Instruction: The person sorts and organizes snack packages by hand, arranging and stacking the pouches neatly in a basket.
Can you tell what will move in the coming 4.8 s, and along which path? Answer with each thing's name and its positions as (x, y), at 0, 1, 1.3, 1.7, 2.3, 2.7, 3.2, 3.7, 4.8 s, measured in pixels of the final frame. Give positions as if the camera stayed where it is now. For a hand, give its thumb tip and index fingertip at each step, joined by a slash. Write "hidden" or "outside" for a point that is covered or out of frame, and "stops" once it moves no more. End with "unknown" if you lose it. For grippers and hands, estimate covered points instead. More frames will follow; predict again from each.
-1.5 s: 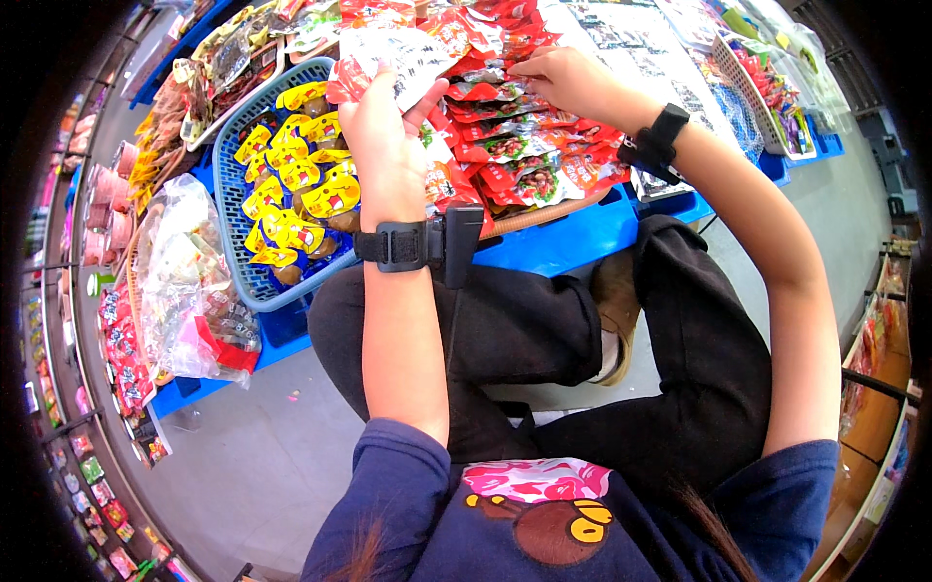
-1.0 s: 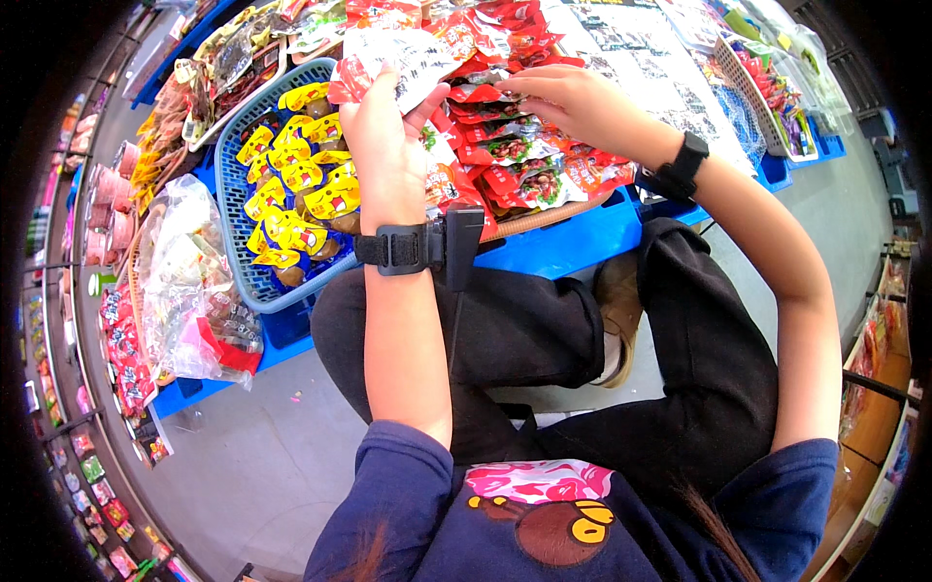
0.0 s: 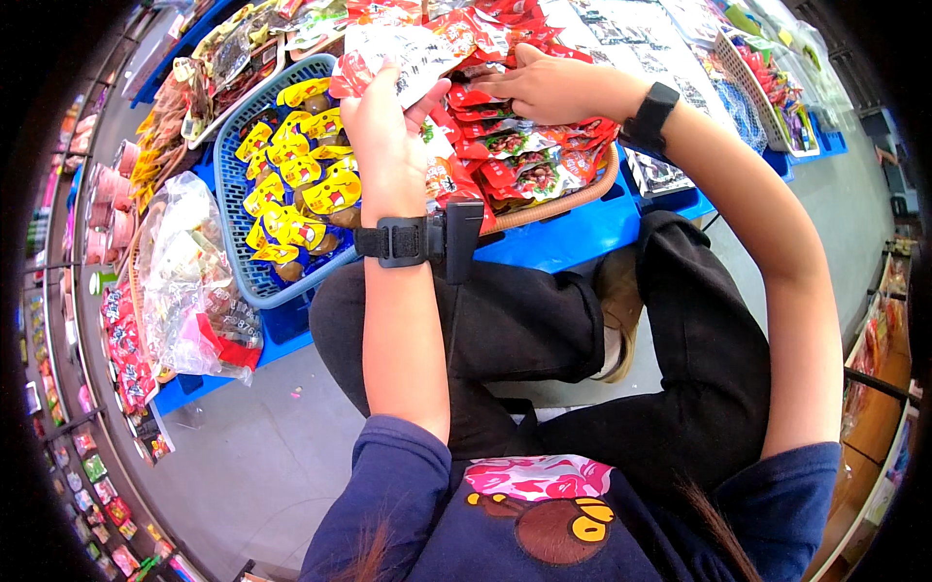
red and white snack pouch: (409, 57) (406, 57) (404, 57) (405, 56) (405, 55) (403, 56) (449, 55) (555, 22) (498, 121)
red and white snack pouch: (382, 15) (374, 14) (372, 15) (372, 16) (372, 17) (369, 15) (438, 6) (391, 35) (380, 37)
left hand: (395, 54)/(394, 43) (389, 51)/(387, 43) (385, 52)/(383, 46) (385, 52)/(383, 47) (386, 49)/(388, 43) (384, 53)/(385, 46) (456, 55)/(451, 41) (374, 41)/(407, 44) (370, 43)/(384, 38)
right hand: (512, 93)/(473, 84) (512, 80)/(493, 75) (512, 86)/(466, 79) (500, 89)/(481, 79) (496, 77)/(495, 75) (494, 75)/(494, 68) (537, 35)/(509, 44) outside (532, 121)/(498, 91)

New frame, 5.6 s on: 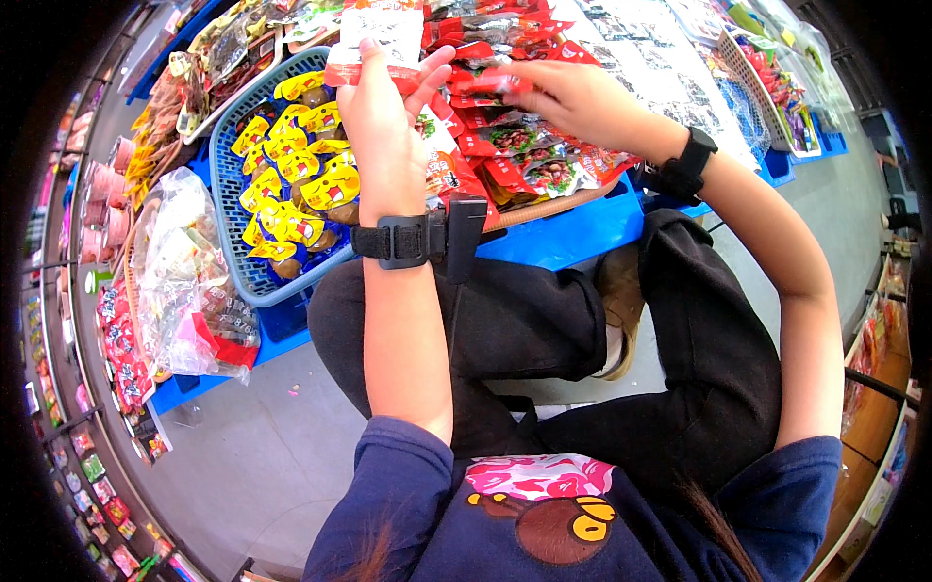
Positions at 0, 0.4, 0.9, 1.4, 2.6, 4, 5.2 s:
red and white snack pouch: (495, 83) (520, 50) (497, 121) (541, 86) (508, 76) stops
right hand: (524, 96)/(506, 72) (532, 73)/(513, 52) (535, 89)/(514, 79) (631, 83)/(594, 97) (538, 73)/(501, 65) (547, 64)/(536, 66) (544, 59)/(539, 57)

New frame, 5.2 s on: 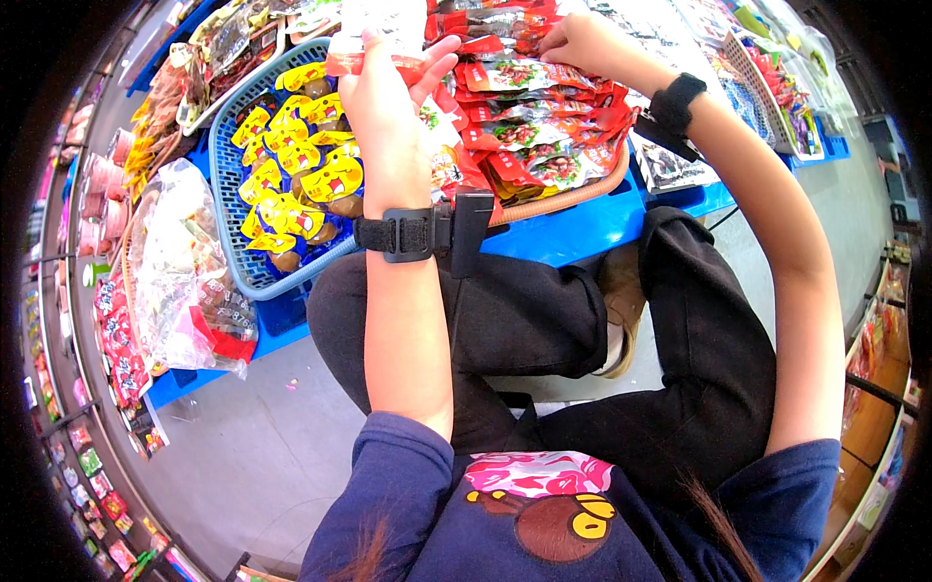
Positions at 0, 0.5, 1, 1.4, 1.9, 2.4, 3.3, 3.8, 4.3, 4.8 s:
right hand: (548, 55)/(543, 52) (540, 51)/(538, 46) (552, 39)/(543, 19) (553, 72)/(551, 48) (545, 73)/(517, 52) (541, 77)/(522, 53) stops

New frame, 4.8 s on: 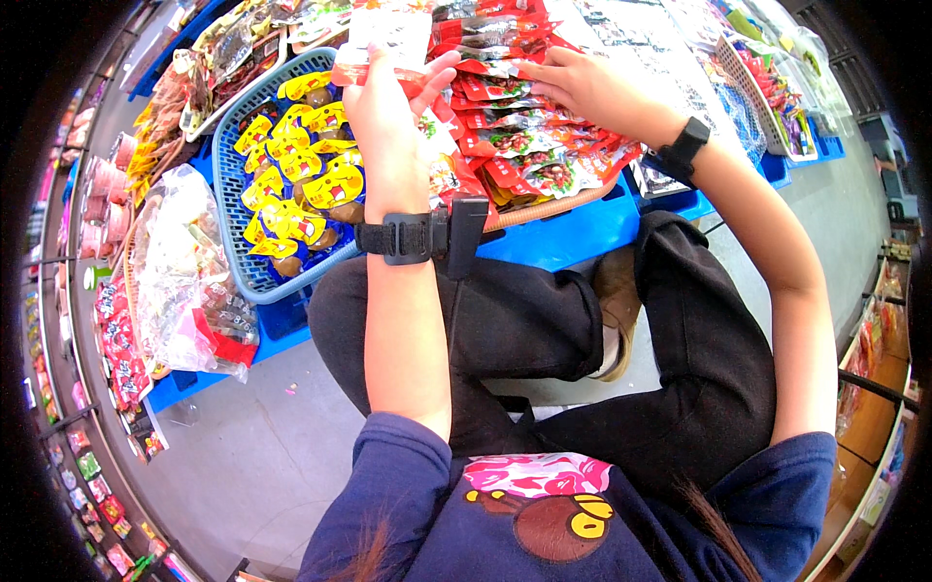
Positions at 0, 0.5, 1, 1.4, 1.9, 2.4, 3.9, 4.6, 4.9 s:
red and white snack pouch: (389, 32) (472, 49) (475, 40) (508, 101) (520, 181) (512, 154) (526, 120) (513, 114) (513, 114)
red and white snack pouch: hidden (377, 130) (377, 130) (377, 130) (377, 130) (377, 130) (377, 130) (427, 153) (425, 144)
left hand: (383, 38)/(390, 37) (469, 41)/(487, 45) (468, 21)/(504, 31) (491, 47)/(496, 65) (497, 52)/(506, 93) (482, 105)/(481, 101) (521, 118)/(497, 119) (409, 116)/(375, 121) (391, 87)/(371, 95)
right hand: (540, 86)/(523, 62) (542, 26)/(516, 33) (518, 89)/(504, 53) (559, 41)/(536, 18) (554, 154)/(507, 141) (563, 157)/(543, 140) (577, 116)/(555, 95) (578, 122)/(573, 111) (576, 122)/(559, 103)

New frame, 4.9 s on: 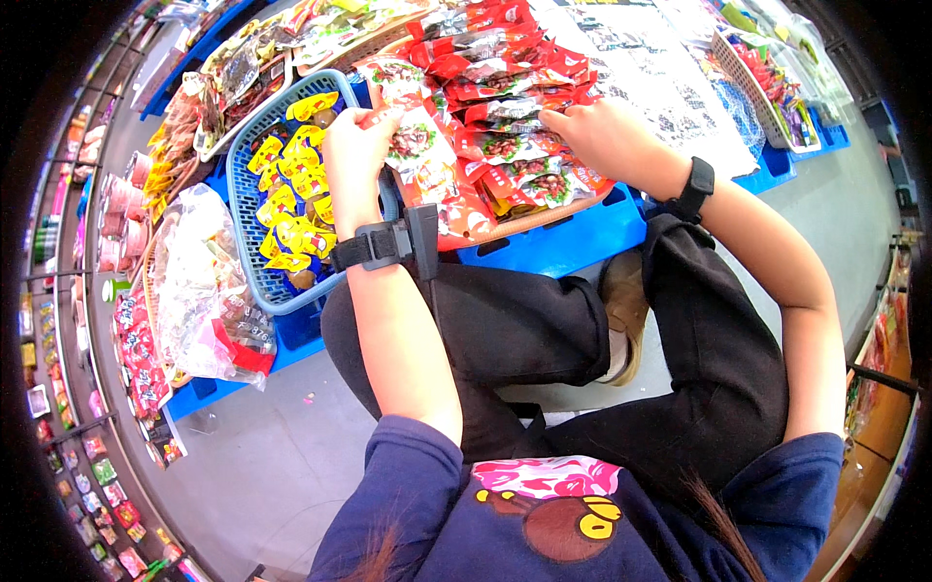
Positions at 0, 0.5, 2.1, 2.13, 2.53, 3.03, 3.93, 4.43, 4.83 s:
red and white snack pouch: (427, 160) (365, 127) (457, 147) (459, 147) (504, 65) (488, 158) (498, 156) (509, 138) (550, 137)
red and white snack pouch: hidden (423, 122) hidden hidden (428, 133) (445, 96) (450, 147) (461, 128) (489, 142)
left hand: (392, 107)/(374, 114) (306, 80)/(295, 86) (454, 72)/(437, 65) (453, 70)/(437, 64) (391, 67)/(383, 66) (425, 73)/(436, 62) (468, 89)/(454, 68) (462, 73)/(435, 44) (511, 104)/(490, 68)
right hand: (572, 130)/(554, 112) (564, 127)/(566, 118) (540, 127)/(503, 86) (543, 125)/(504, 86) (575, 76)/(547, 52) (546, 138)/(528, 131) (549, 157)/(528, 146) (507, 140)/(500, 82) (523, 106)/(515, 69)

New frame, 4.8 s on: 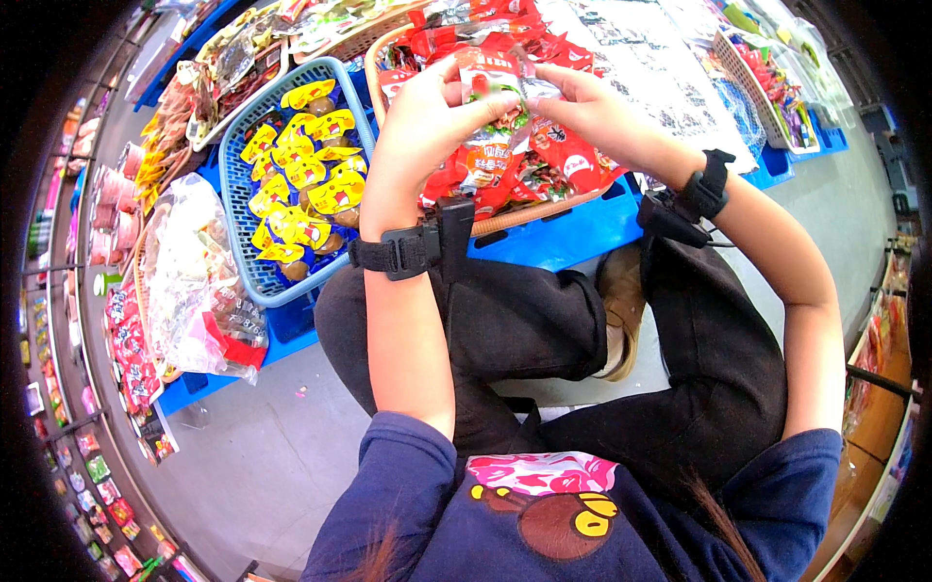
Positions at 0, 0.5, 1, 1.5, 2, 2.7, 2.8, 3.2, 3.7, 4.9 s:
red and white snack pouch: (553, 128) (562, 130) (543, 110) (540, 107) (544, 58) (536, 65) (538, 62) (555, 43) (562, 46) (543, 116)
red and white snack pouch: (491, 131) (494, 138) (454, 114) (437, 109) (431, 98) (433, 98) (445, 101) (444, 30) (478, 80) hidden
left hand: (516, 92)/(494, 57) (518, 127)/(509, 108) (460, 65)/(448, 48) (426, 53)/(369, 34) (420, 47)/(324, 35) (421, 54)/(353, 27) (435, 56)/(413, 22) (462, 76)/(471, 44) (510, 137)/(513, 80) (501, 118)/(503, 98)
right hand: (527, 96)/(519, 59) (531, 103)/(529, 70) (527, 120)/(539, 72) (529, 109)/(530, 80) (550, 71)/(536, 35) (545, 88)/(534, 53) (549, 83)/(539, 50) (553, 70)/(539, 29) (565, 68)/(548, 19) (577, 158)/(531, 136)

